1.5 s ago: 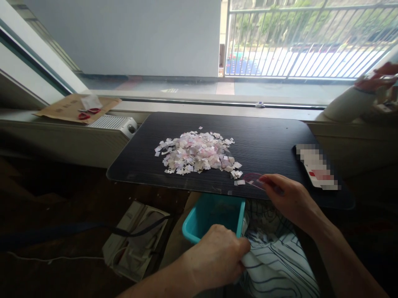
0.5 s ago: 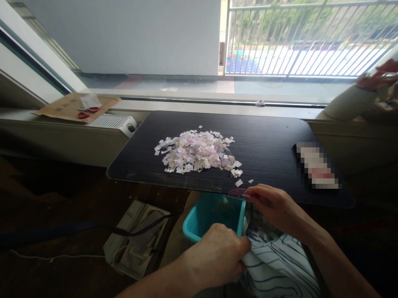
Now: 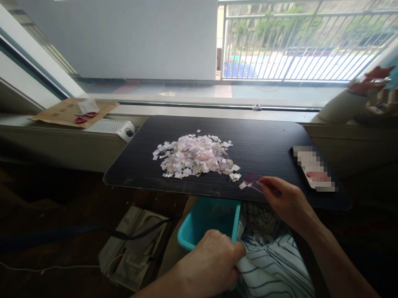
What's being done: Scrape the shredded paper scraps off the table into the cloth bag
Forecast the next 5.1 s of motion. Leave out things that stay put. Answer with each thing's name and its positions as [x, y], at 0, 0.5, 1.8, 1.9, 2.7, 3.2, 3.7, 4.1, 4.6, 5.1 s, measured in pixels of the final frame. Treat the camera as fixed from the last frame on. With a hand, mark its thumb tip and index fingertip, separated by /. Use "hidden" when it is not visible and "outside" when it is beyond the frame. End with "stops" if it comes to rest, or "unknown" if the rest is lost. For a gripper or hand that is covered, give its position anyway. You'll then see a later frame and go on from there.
translucent pink plastic scraper: [252, 180] [247, 175] [259, 180] [259, 184] [254, 174] [259, 190] [258, 192] [259, 196] [258, 204] [258, 211]
teal plastic bin: [210, 222] [208, 221] [201, 220] [196, 221] [191, 221] [192, 220] [192, 220] [193, 220] [198, 222] [199, 223]
striped cloth bag: [272, 254] [267, 254] [261, 251] [255, 249] [250, 247] [250, 244] [251, 245] [252, 245] [254, 253] [253, 253]
left hand: [235, 267]/[235, 264] [230, 266]/[234, 263] [224, 259]/[226, 259] [219, 256]/[221, 257] [215, 252]/[217, 253] [216, 249]/[220, 250] [216, 248]/[220, 250] [217, 250]/[220, 252] [212, 262]/[221, 257] [218, 260]/[225, 254]
right hand: [260, 186]/[256, 182] [259, 180]/[253, 177] [270, 186]/[263, 182] [273, 191]/[266, 188] [264, 180]/[258, 177] [269, 193]/[263, 190] [269, 196]/[264, 196] [271, 198]/[266, 198] [270, 207]/[264, 206] [268, 214]/[263, 214]

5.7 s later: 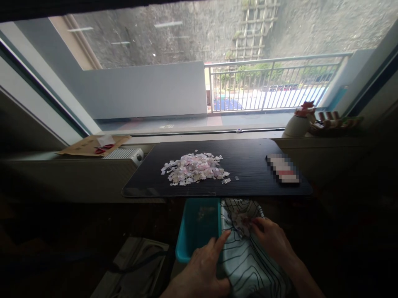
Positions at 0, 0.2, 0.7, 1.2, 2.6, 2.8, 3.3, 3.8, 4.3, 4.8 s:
translucent pink plastic scraper: [246, 221] [247, 221] [250, 224] [244, 218] [236, 179] [238, 180] [239, 187] [233, 180] [231, 184] [238, 185]
teal plastic bin: [200, 229] [199, 231] [197, 235] [193, 233] [194, 225] [193, 224] [194, 223] [194, 222] [198, 221] [216, 218]
striped cloth bag: [248, 251] [248, 253] [249, 252] [242, 244] [245, 231] [246, 231] [246, 229] [246, 229] [249, 230] [264, 232]
left hand: [222, 284]/[227, 232] [225, 289]/[226, 234] [240, 279]/[232, 261] [224, 280]/[228, 256] [222, 261]/[219, 254] [219, 258]/[220, 252] [223, 251]/[223, 252] [222, 253]/[223, 250] [227, 253]/[226, 250] [242, 259]/[238, 252]
right hand: [255, 223]/[250, 225] [257, 223]/[252, 225] [256, 225]/[252, 228] [249, 220]/[247, 225] [240, 178]/[239, 180] [244, 180]/[243, 183] [243, 184]/[242, 187] [241, 181]/[239, 183] [239, 184]/[237, 185] [246, 185]/[242, 183]

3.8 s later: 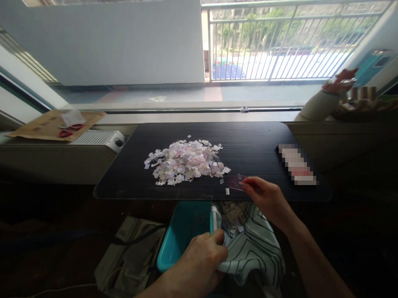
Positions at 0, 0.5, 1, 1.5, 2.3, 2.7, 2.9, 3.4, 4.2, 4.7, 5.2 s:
translucent pink plastic scraper: [236, 182] [233, 188] [240, 186] [230, 176] [247, 181] [231, 184] [228, 192] [233, 187] [232, 177] [238, 176] [227, 178]
teal plastic bin: [186, 232] [190, 230] [212, 226] [209, 225] [210, 225] [212, 225] [211, 225] [208, 224] [197, 227] [191, 230] [185, 231]
striped cloth bag: [248, 243] [252, 244] [270, 251] [267, 247] [268, 247] [271, 249] [269, 248] [267, 246] [258, 241] [252, 242] [245, 242]
left hand: [218, 271]/[220, 270] [224, 271]/[223, 269] [242, 282]/[238, 274] [242, 278]/[237, 270] [243, 279]/[237, 269] [243, 275]/[240, 268] [243, 275]/[238, 268] [243, 271]/[236, 264] [232, 270]/[228, 266] [225, 270]/[223, 268] [218, 267]/[219, 266]
right hand: [246, 186]/[242, 186] [243, 191]/[240, 189] [251, 189]/[246, 184] [241, 182]/[235, 180] [256, 187]/[252, 183] [242, 190]/[237, 187] [240, 192]/[234, 190] [243, 191]/[238, 187] [243, 180]/[239, 179] [245, 180]/[242, 179] [235, 183]/[231, 181]

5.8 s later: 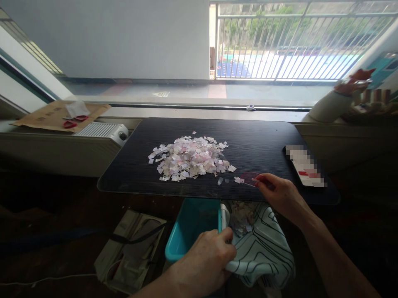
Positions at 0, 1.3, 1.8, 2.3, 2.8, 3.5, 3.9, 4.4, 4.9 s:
translucent pink plastic scraper: [250, 179] [251, 181] [261, 196] [254, 191] [225, 182] [233, 184] [220, 189] [221, 193] [237, 174]
teal plastic bin: [194, 227] [192, 225] [194, 225] [196, 225] [202, 223] stops
striped cloth bag: [256, 243] [252, 240] [255, 241] [257, 240] [261, 245] [265, 247] [263, 248] [262, 246] [264, 242]
left hand: [227, 269]/[227, 268] [223, 261]/[224, 262] [228, 260]/[229, 262] [231, 262]/[231, 261] [234, 269]/[231, 263] [241, 269]/[236, 262] [239, 266]/[233, 261] [236, 264]/[231, 259] [235, 269]/[232, 262]
right hand: [258, 183]/[256, 181] [263, 187]/[259, 187] [273, 196]/[268, 194] [264, 196]/[259, 195] [236, 185]/[232, 185] [243, 188]/[238, 185] [231, 191]/[225, 189] [233, 191]/[228, 190] [246, 179]/[241, 177]

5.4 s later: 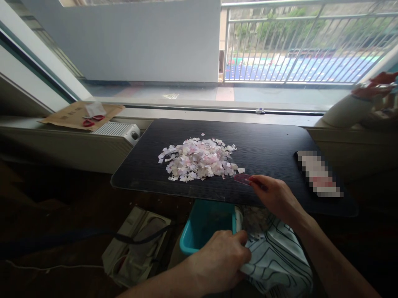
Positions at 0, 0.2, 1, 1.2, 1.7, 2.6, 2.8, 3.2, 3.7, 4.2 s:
translucent pink plastic scraper: [243, 179] [245, 172] [233, 180] [237, 178] [234, 182] [257, 176] [255, 170] [252, 175] [246, 175] [248, 171]
teal plastic bin: [208, 224] [208, 225] [209, 225] [210, 224] [208, 224] [193, 228] [192, 226] [185, 224] [175, 221] [191, 231]
striped cloth bag: [272, 250] [272, 251] [273, 252] [273, 251] [271, 251] [255, 248] [252, 244] [242, 241] [231, 236] [252, 235]
left hand: [241, 274]/[237, 268] [243, 274]/[239, 267] [243, 276]/[239, 269] [245, 273]/[239, 267] [242, 272]/[239, 266] [225, 263]/[226, 265] [222, 264]/[224, 264] [217, 263]/[209, 256] [201, 260]/[202, 249] [227, 258]/[232, 258]
right hand: [253, 180]/[248, 178] [254, 177]/[248, 174] [244, 185]/[237, 182] [245, 185]/[240, 182] [244, 187]/[239, 184] [267, 181]/[264, 179] [264, 177]/[261, 175] [261, 176]/[256, 174] [254, 178]/[249, 178] [257, 174]/[251, 176]

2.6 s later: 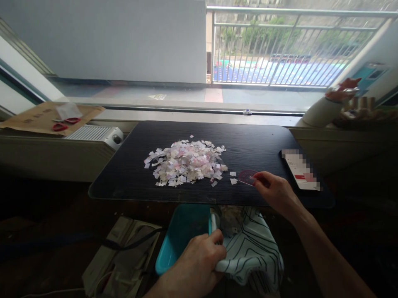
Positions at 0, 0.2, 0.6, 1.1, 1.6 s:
translucent pink plastic scraper: [247, 176] [244, 171] [242, 176] [236, 176] [238, 172]
teal plastic bin: [184, 235] [183, 233] [176, 230] [165, 229] [182, 238]
striped cloth bag: [247, 248] [244, 244] [235, 242] [224, 239] [244, 235]
left hand: [218, 268]/[219, 270] [215, 268]/[217, 269] [211, 268]/[202, 262] [194, 267]/[195, 256] [220, 262]/[226, 261]
right hand: [256, 180]/[253, 178] [253, 177]/[250, 175] [251, 176]/[246, 174] [244, 178]/[239, 178] [246, 175]/[241, 177]

